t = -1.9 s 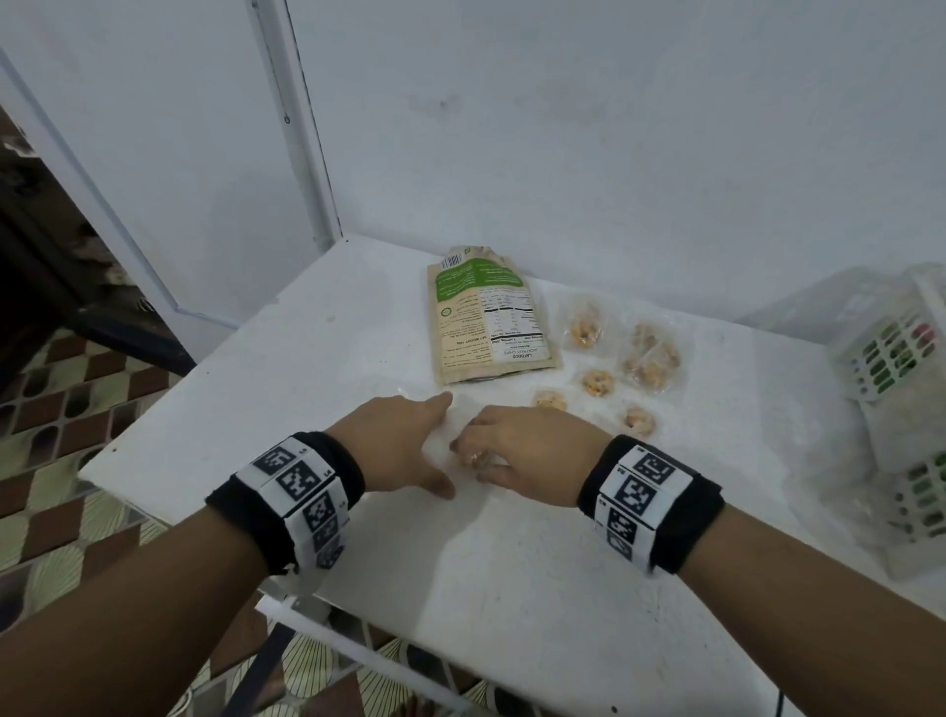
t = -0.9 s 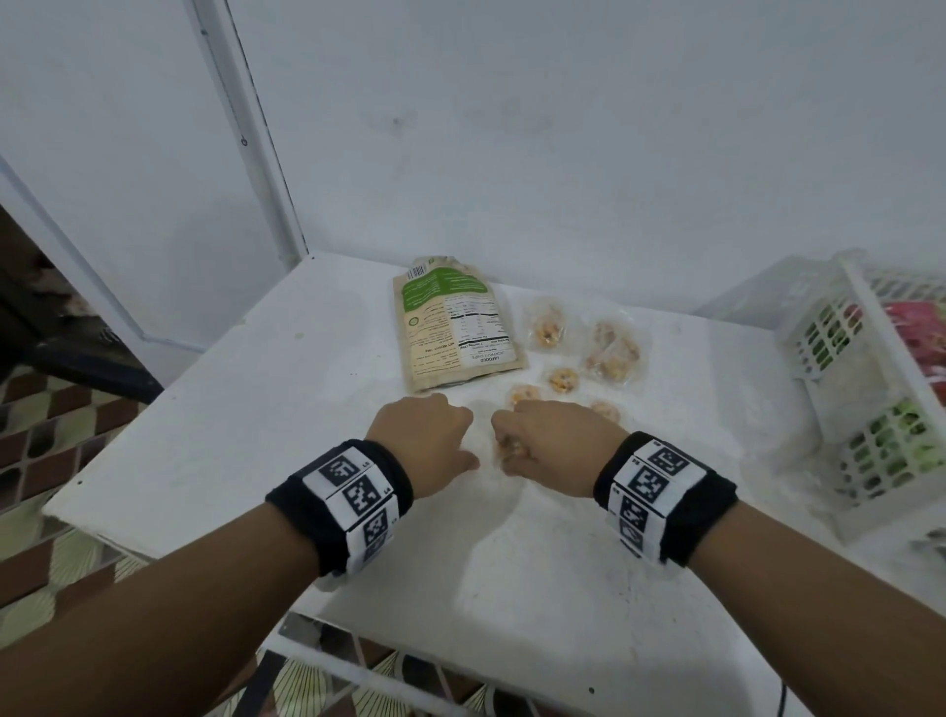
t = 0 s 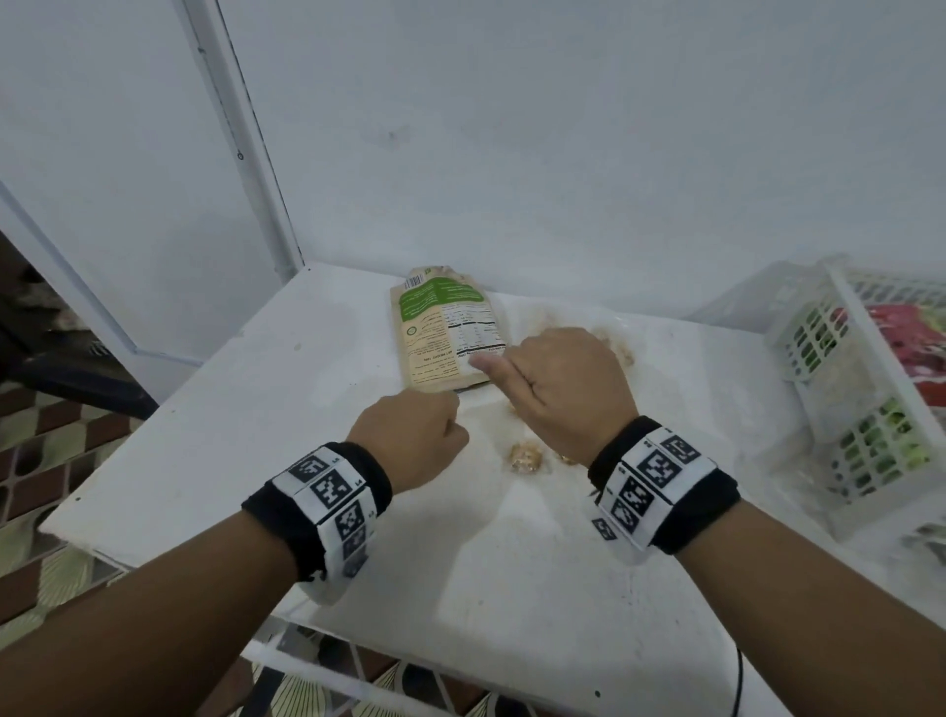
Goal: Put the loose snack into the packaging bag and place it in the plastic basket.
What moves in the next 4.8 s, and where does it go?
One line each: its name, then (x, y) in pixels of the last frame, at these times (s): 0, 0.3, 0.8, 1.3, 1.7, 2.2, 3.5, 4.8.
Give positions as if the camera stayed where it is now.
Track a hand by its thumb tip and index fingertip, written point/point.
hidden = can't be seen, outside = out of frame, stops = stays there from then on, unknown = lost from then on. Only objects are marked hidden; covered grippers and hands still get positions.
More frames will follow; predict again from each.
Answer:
clear zip bag: (476, 418) (464, 402) (459, 388) (490, 402) (497, 406) (488, 407) (492, 396) (490, 380)
small wrapped round snack: (525, 458) (525, 458) (525, 458) (525, 458) (525, 458) (517, 463) (485, 407) (485, 388)
left hand: (456, 418)/(441, 431) (452, 385)/(446, 403) (437, 358)/(435, 371) (474, 379)/(461, 393) (484, 384)/(470, 396) (476, 380)/(464, 392) (485, 372)/(483, 385) (488, 347)/(486, 360)
right hand: (481, 349)/(532, 395) (480, 395)/(473, 379) (492, 403)/(497, 409) (541, 445)/(549, 405) (536, 459)/(548, 418) (519, 461)/(512, 430) (486, 397)/(504, 367) (498, 383)/(504, 367)

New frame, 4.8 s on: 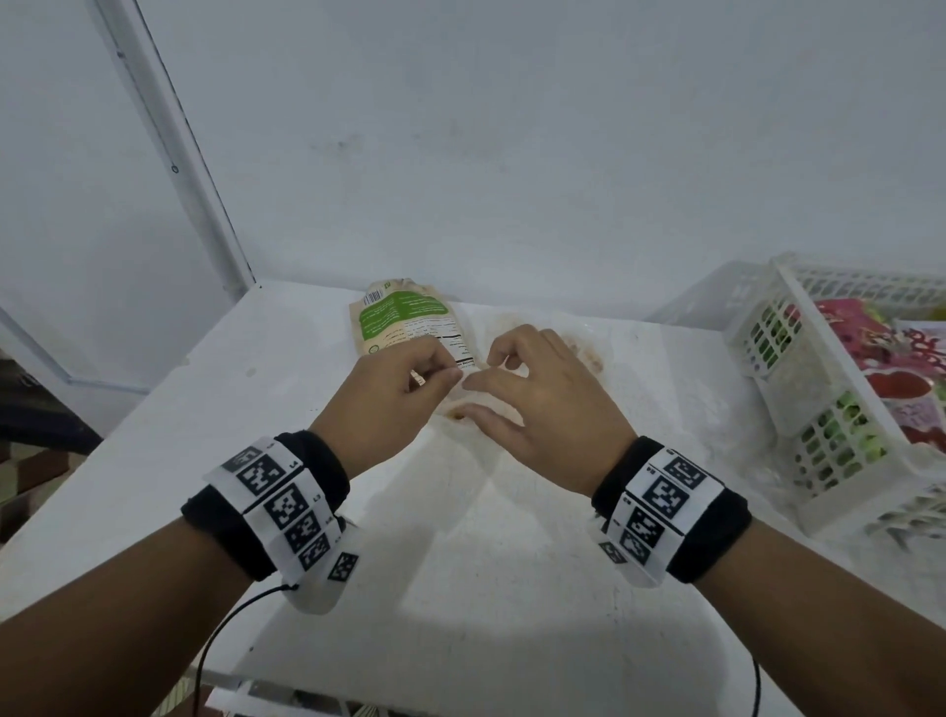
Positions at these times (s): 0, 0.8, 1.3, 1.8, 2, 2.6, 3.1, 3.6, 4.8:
clear zip bag: (460, 402) (463, 389) (459, 385) (456, 392) (458, 396) (469, 408) (485, 416) (470, 421) (481, 408)
small wrapped round snack: (455, 414) (451, 404) (449, 401) (443, 410) (445, 414) (456, 420) (478, 426) hidden hidden
bunch of wrapped round snacks: hidden (510, 417) (488, 414) (499, 425) (501, 430) (535, 418) (547, 414) (503, 416) (543, 381)
left hand: (456, 368)/(455, 382) (452, 353)/(446, 369) (446, 354)/(442, 368) (445, 358)/(440, 374) (449, 361)/(443, 376) (458, 374)/(454, 388) (486, 387)/(485, 402) (470, 383)/(471, 396) (474, 365)/(475, 376)
right hand: (468, 405)/(474, 387) (529, 430)/(515, 390) (510, 434)/(475, 403) (500, 451)/(480, 408) (524, 461)/(480, 417) (546, 428)/(522, 408) (505, 433)/(498, 389) (472, 427)/(488, 405) (480, 395)/(507, 365)

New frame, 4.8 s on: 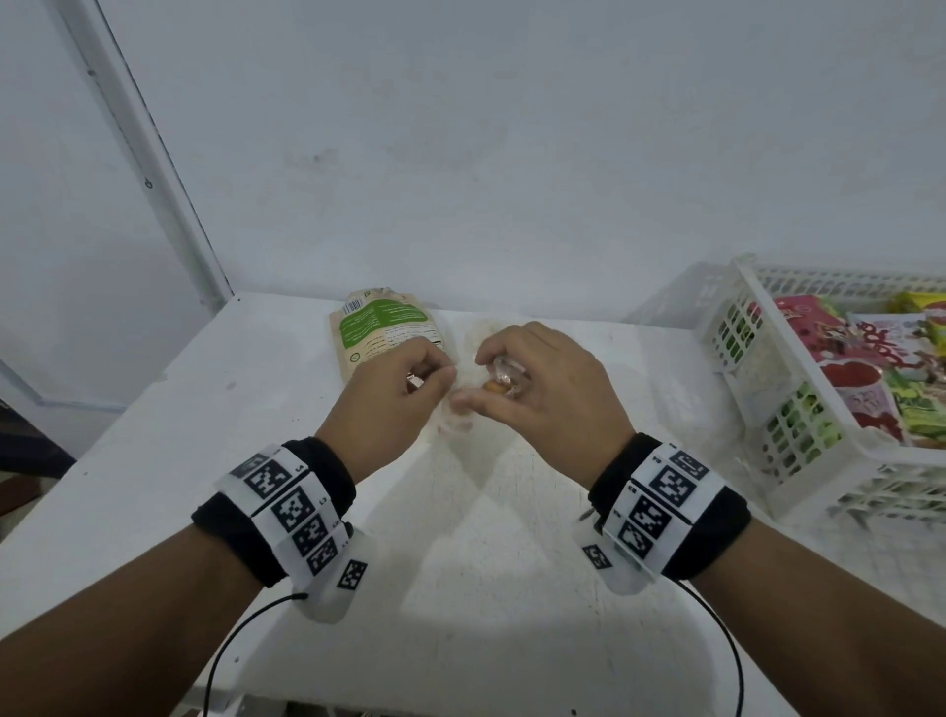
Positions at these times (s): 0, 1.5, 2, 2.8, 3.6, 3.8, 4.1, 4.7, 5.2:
clear zip bag: (458, 409) (469, 427) (455, 419) (464, 412) (473, 422) (483, 409) (490, 415) (484, 404) (484, 398)
bunch of wrapped round snacks: (507, 377) (497, 384) (484, 399) (466, 419) (466, 423) (483, 412) (487, 428) (475, 417) (475, 410)
left hand: (451, 368)/(452, 380) (458, 387)/(467, 402) (455, 377)/(455, 390) (456, 373)/(457, 385) (475, 375)/(478, 389) (472, 361)/(475, 375) (484, 359)/(478, 366) (445, 377)/(445, 379) (444, 369)/(443, 370)
right hand: (456, 397)/(482, 367) (453, 377)/(481, 370) (474, 410)/(465, 391) (487, 423)/(474, 405) (480, 445)/(491, 415) (480, 433)/(492, 388) (497, 399)/(511, 397) (527, 374)/(521, 364) (525, 365)/(520, 367)

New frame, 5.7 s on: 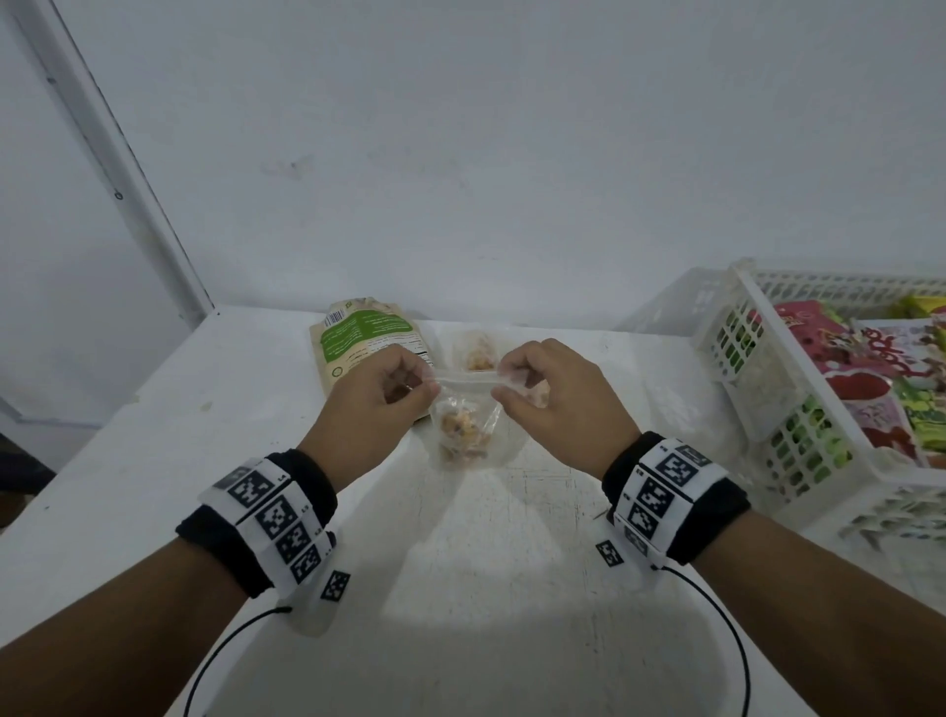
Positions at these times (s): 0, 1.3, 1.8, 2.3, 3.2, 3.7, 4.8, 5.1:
green and tan snack pouch: (367, 337) (367, 337) (367, 337) (361, 378) (372, 381) (363, 401) (382, 402) (396, 402)
clear zip bag: (469, 420) (494, 465) (482, 483) (483, 465) (459, 500) (459, 500) (459, 500) (469, 488)
bunch of wrapped round snacks: (464, 429) (492, 471) (488, 482) (488, 462) hidden hidden hidden hidden
left hand: (433, 383)/(430, 384) (411, 429)/(410, 392) (394, 420)/(382, 414) (394, 433)/(383, 444) (367, 383)/(366, 405) (351, 361)/(346, 367) (360, 367)/(358, 369) (384, 365)/(372, 370)
right hand: (501, 387)/(502, 382) (467, 440)/(492, 434) (466, 500)/(475, 412) (469, 477)/(490, 403) (414, 410)/(401, 382) (421, 418)/(405, 423) (446, 459)/(424, 416) (474, 558)/(464, 482)

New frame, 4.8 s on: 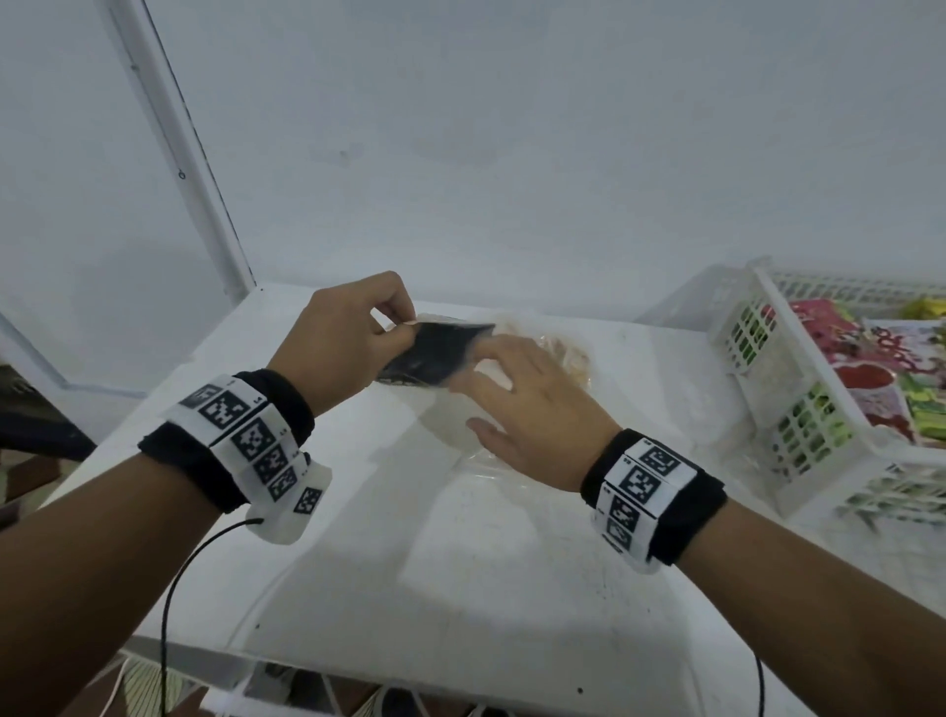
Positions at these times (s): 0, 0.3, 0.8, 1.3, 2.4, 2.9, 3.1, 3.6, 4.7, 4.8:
green and tan snack pouch: (433, 353) (441, 353) (445, 358) (452, 353) (439, 362) (434, 350) (436, 350) (448, 333) (465, 346) (464, 349)
clear zip bag: (488, 455) (495, 449) (510, 415) (483, 400) (448, 370) (428, 355) hidden hidden hidden hidden
clear bag full of snacks: (566, 359) (566, 359) (566, 359) (566, 359) (566, 359) (566, 359) (566, 359) (566, 359) (541, 388) (537, 389)
left hand: (407, 330)/(406, 331) (428, 329)/(418, 332) (433, 339)/(424, 340) (460, 345)/(451, 349) (445, 323)/(435, 343) (437, 311)/(428, 332) (444, 310)/(432, 331) (439, 298)/(434, 314) (460, 314)/(452, 330) (460, 316)/(452, 332)
right hand: (477, 419)/(460, 378) (498, 511)/(489, 446) (547, 423)/(523, 411) (515, 407)/(517, 412) (472, 377)/(467, 352) (446, 368)/(450, 351) (448, 369)/(457, 382) (554, 351)/(565, 338) (561, 386)/(556, 351) (558, 386)/(555, 354)

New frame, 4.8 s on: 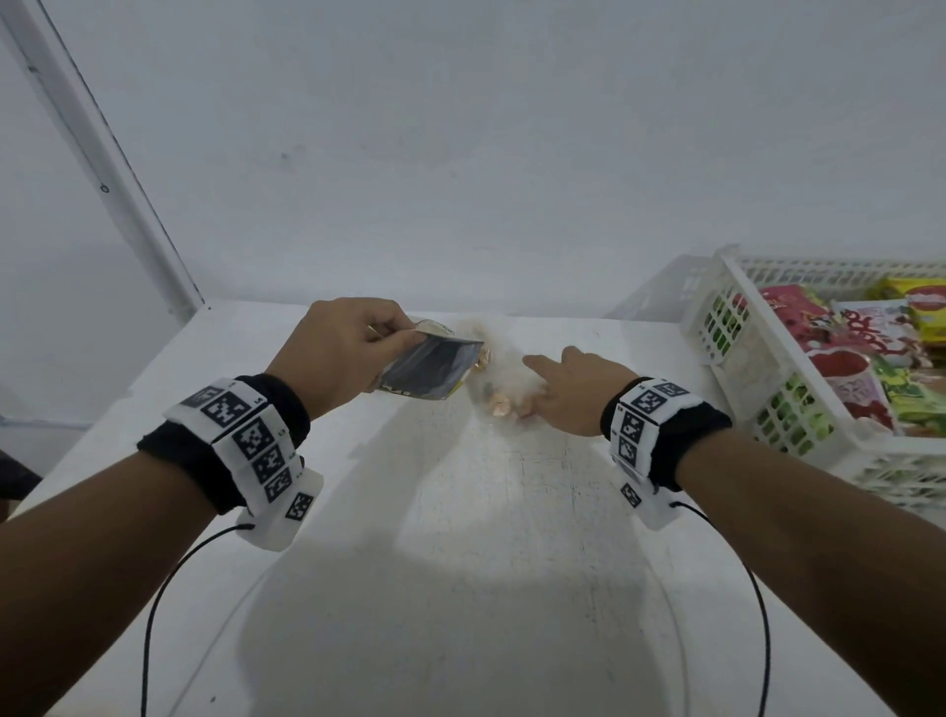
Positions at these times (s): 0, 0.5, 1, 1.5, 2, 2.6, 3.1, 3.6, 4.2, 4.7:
green and tan snack pouch: (429, 364) (429, 367) (414, 351) (423, 345) (421, 355) (386, 341) (393, 365) (372, 359) (381, 319) (388, 332)
clear bag full of snacks: (510, 399) (517, 398) (510, 372) (440, 410) (443, 382) (412, 365) (379, 368) hidden hidden hidden
left hand: (420, 331)/(413, 349) (419, 336)/(412, 351) (415, 321)/(411, 336) (418, 323)/(404, 349) (437, 331)/(417, 355) (394, 305)/(387, 326) (400, 316)/(383, 344) (381, 311)/(369, 335) (366, 280)/(351, 303) (377, 294)/(373, 309)
right hand: (532, 394)/(527, 359) (519, 388)/(535, 381) (524, 336)/(529, 350) (453, 378)/(458, 390) (465, 346)/(470, 349) (421, 434)/(399, 344) (405, 382)/(401, 356) (402, 365)/(400, 372) (475, 348)/(475, 328) (517, 369)/(457, 324)

